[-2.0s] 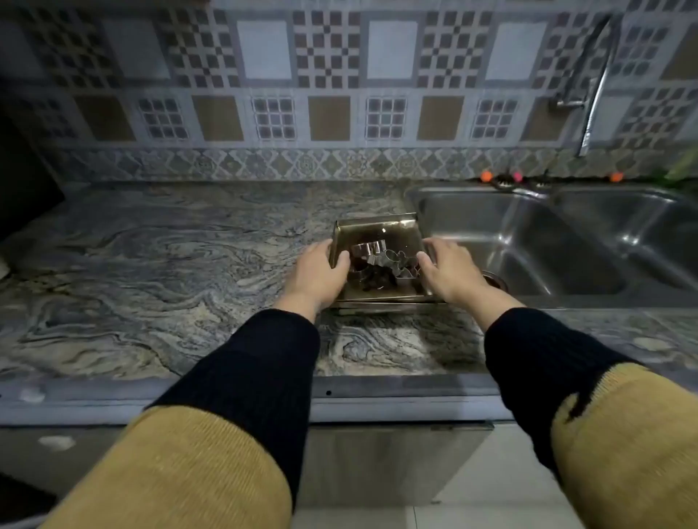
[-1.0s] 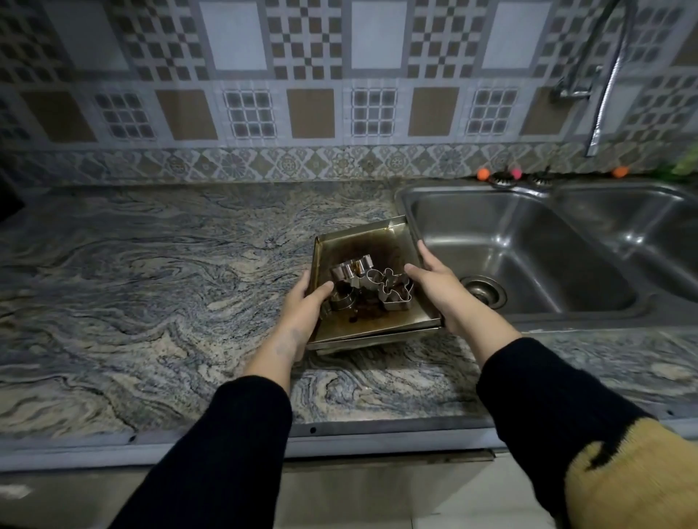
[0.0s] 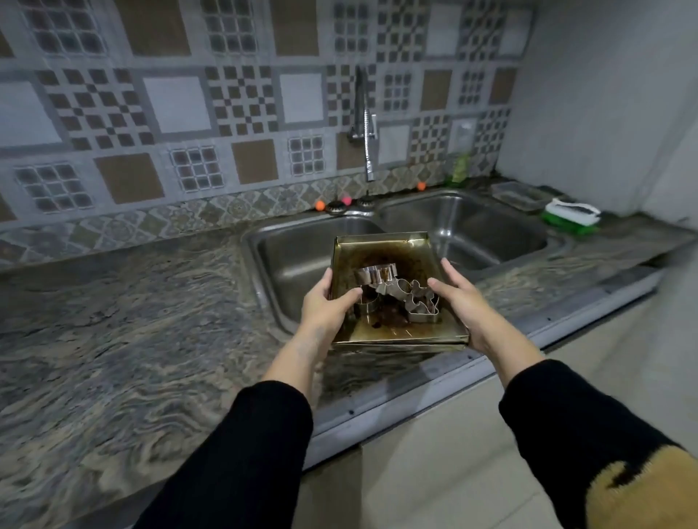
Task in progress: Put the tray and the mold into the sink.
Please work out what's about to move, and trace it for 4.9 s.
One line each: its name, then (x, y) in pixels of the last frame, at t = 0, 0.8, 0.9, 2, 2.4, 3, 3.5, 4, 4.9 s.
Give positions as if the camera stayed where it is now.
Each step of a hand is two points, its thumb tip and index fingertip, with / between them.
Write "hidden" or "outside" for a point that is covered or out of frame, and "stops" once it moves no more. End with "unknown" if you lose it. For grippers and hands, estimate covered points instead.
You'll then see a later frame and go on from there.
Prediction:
stained metal baking tray: (393, 288) (497, 229) (493, 227) (458, 265) (461, 267) (461, 267) (461, 267) (459, 267) (459, 246)
bunch of metal cookie-cutter molds: (395, 293) (505, 225) (501, 221) (470, 257) (470, 249) (460, 240) (414, 240) (416, 248) (416, 248)
left hand: (359, 291)/(337, 266) (479, 222)/(474, 214) (474, 219)/(468, 211) (453, 251)/(445, 255) (473, 259)/(455, 242) (461, 246)/(449, 237) (414, 245)/(399, 245) (438, 252)/(429, 249) (448, 248)/(431, 240)
right hand: (429, 281)/(441, 257) (527, 212)/(532, 203) (520, 209)/(525, 201) (478, 244)/(475, 240) (479, 250)/(464, 237) (467, 248)/(458, 241) (422, 243)/(415, 233) (456, 237)/(447, 232) (485, 222)/(474, 207)

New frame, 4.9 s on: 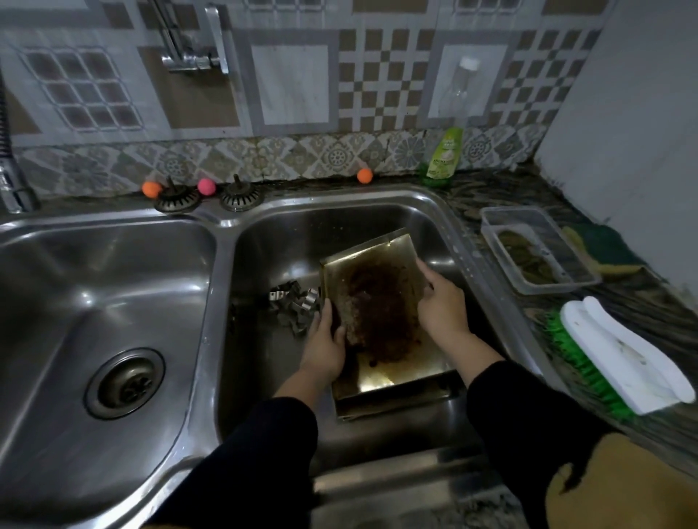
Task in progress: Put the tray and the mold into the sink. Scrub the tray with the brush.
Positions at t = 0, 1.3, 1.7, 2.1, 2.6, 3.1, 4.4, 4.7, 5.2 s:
stained metal baking tray: (384, 311) (417, 262) (416, 254) (416, 258) (396, 240) (388, 228) (357, 253) (368, 254) (389, 270)
white scrub brush with green bristles: (617, 358) (560, 285) (515, 243) (486, 200) (440, 257) (404, 264) (371, 216) (416, 143) (433, 143)
left hand: (342, 324)/(326, 295) (370, 251)/(356, 208) (367, 244)/(354, 202) (372, 251)/(353, 213) (354, 246)/(337, 200) (345, 243)/(321, 192) (313, 251)/(294, 200) (370, 279)/(359, 218) (341, 261)/(313, 228)
right hand: (429, 294)/(421, 253) (571, 283)/(592, 245) (522, 230)/(536, 204) (492, 194)/(513, 158) (444, 271)/(469, 221) (398, 290)/(421, 233) (352, 214)/(377, 160) (343, 153)/(403, 108) (406, 162)/(451, 114)

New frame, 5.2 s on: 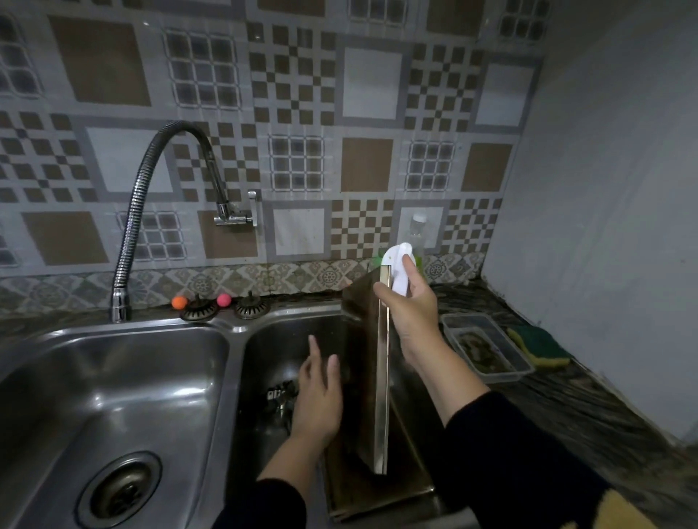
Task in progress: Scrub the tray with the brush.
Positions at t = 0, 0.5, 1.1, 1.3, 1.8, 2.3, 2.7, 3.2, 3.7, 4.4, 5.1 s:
stained metal baking tray: (371, 362) (352, 358) (378, 342) (361, 320) (340, 324) (351, 331) (301, 327) (134, 420) (156, 461) (153, 473) (150, 474)
white scrub brush with green bristles: (397, 270) (424, 296) (375, 279) (352, 331) (372, 323) (370, 261) (355, 242) (233, 318) (259, 369) (266, 390) (407, 370)
left hand: (335, 355)/(314, 331) (307, 349)/(285, 325) (342, 326)/(325, 298) (316, 314)/(299, 290) (306, 317)/(287, 293) (335, 331)/(321, 294) (263, 322)/(256, 299) (102, 412)/(88, 380) (124, 473)/(91, 451) (136, 466)/(133, 443) (314, 434)/(313, 436)
right hand: (376, 286)/(403, 257) (405, 286)/(427, 269) (366, 283)/(385, 243) (341, 349)/(354, 300) (363, 333)/(377, 290) (327, 265)/(364, 238) (329, 244)/(340, 232) (205, 317)/(242, 297) (244, 385)/(270, 338) (248, 405)/(274, 358) (387, 376)/(401, 335)

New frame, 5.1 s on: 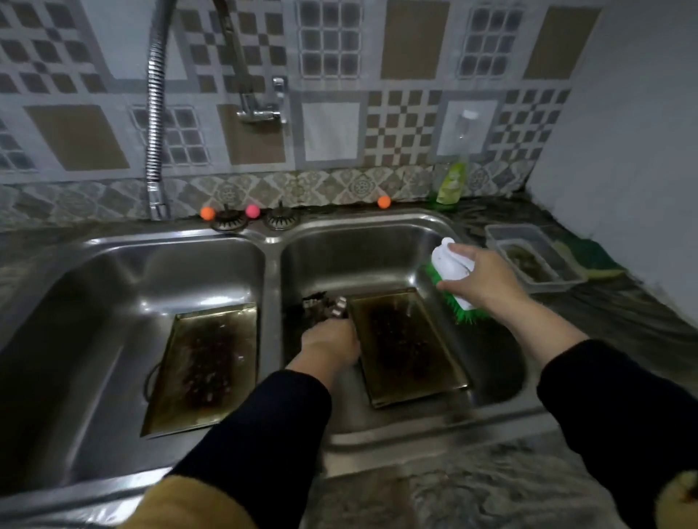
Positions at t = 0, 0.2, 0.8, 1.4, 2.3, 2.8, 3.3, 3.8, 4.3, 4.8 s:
stained metal baking tray: (404, 345) (404, 345) (401, 344) (402, 340) (414, 291) (423, 285) (429, 281) (422, 265) (422, 256) (409, 273)
white scrub brush with green bristles: (455, 277) (509, 237) (523, 245) (426, 294) (400, 232) (435, 233) (451, 237) (434, 230) (451, 186) (476, 194)
left hand: (357, 336)/(354, 338) (375, 358)/(368, 355) (369, 349)/(363, 325) (369, 326)/(361, 295) (375, 267)/(365, 239) (385, 267)/(379, 234) (390, 266)/(384, 231) (401, 260)/(388, 220) (442, 267)/(427, 229) (387, 272)/(349, 248)
right hand: (435, 282)/(449, 242) (494, 245)/(507, 207) (511, 244)/(523, 216) (419, 301)/(425, 262) (395, 227)/(407, 197) (424, 236)/(440, 202) (442, 239)/(459, 207) (422, 227)/(437, 193) (422, 195)/(450, 159) (459, 203)/(471, 175)

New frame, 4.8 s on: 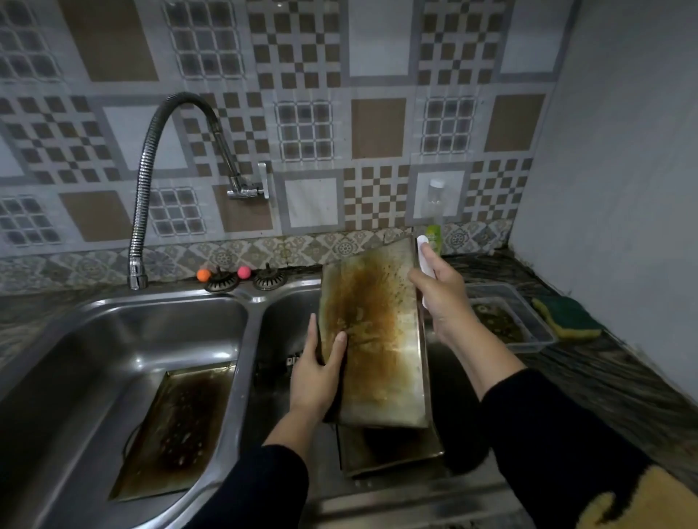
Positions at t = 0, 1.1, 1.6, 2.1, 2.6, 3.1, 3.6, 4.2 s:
stained metal baking tray: (375, 333) (371, 294) (353, 298) (362, 300) (276, 318) (164, 377) (181, 429) (183, 430)
white scrub brush with green bristles: (425, 260) (364, 331) (380, 333) (403, 240) (330, 231) (254, 296) (255, 332) (256, 341)
left hand: (344, 334)/(314, 310) (329, 299)/(315, 273) (318, 300)/(303, 280) (352, 315)/(346, 276) (257, 309)/(244, 288) (135, 368)/(136, 346) (157, 430)/(147, 405) (160, 423)/(155, 416)
right hand: (407, 269)/(422, 243) (354, 351)/(363, 297) (370, 351)/(377, 300) (350, 244)/(396, 220) (308, 233)/(330, 202) (230, 299)/(268, 261) (243, 340)/(266, 298) (245, 351)/(263, 307)

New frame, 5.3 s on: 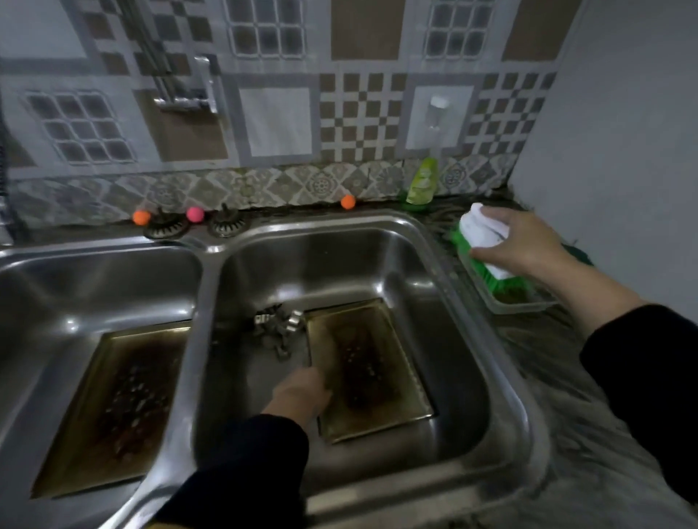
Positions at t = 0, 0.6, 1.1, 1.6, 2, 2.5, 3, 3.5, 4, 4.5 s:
stained metal baking tray: (364, 369) (364, 361) (364, 351) (378, 364) (363, 338) (339, 288) (336, 275) (326, 260) (354, 261) (334, 284)
white scrub brush with green bristles: (487, 247) (497, 257) (420, 284) (347, 325) (325, 331) (344, 300) (355, 283) (363, 267) (389, 188) (392, 210)
left hand: (332, 391)/(325, 379) (322, 370)/(315, 343) (321, 356)/(323, 343) (323, 350)/(335, 318) (304, 330)/(312, 295) (290, 295)/(285, 253) (293, 284)/(284, 241) (294, 277)/(279, 230) (347, 288)/(336, 238) (301, 268)/(272, 248)
right hand: (468, 248)/(480, 204) (482, 255)/(497, 222) (404, 287)/(416, 241) (336, 312)/(348, 285) (314, 325)/(331, 285) (332, 302)/(352, 260) (344, 289)/(365, 246) (345, 269)/(375, 229) (344, 199)/(398, 154) (360, 220)/(391, 179)

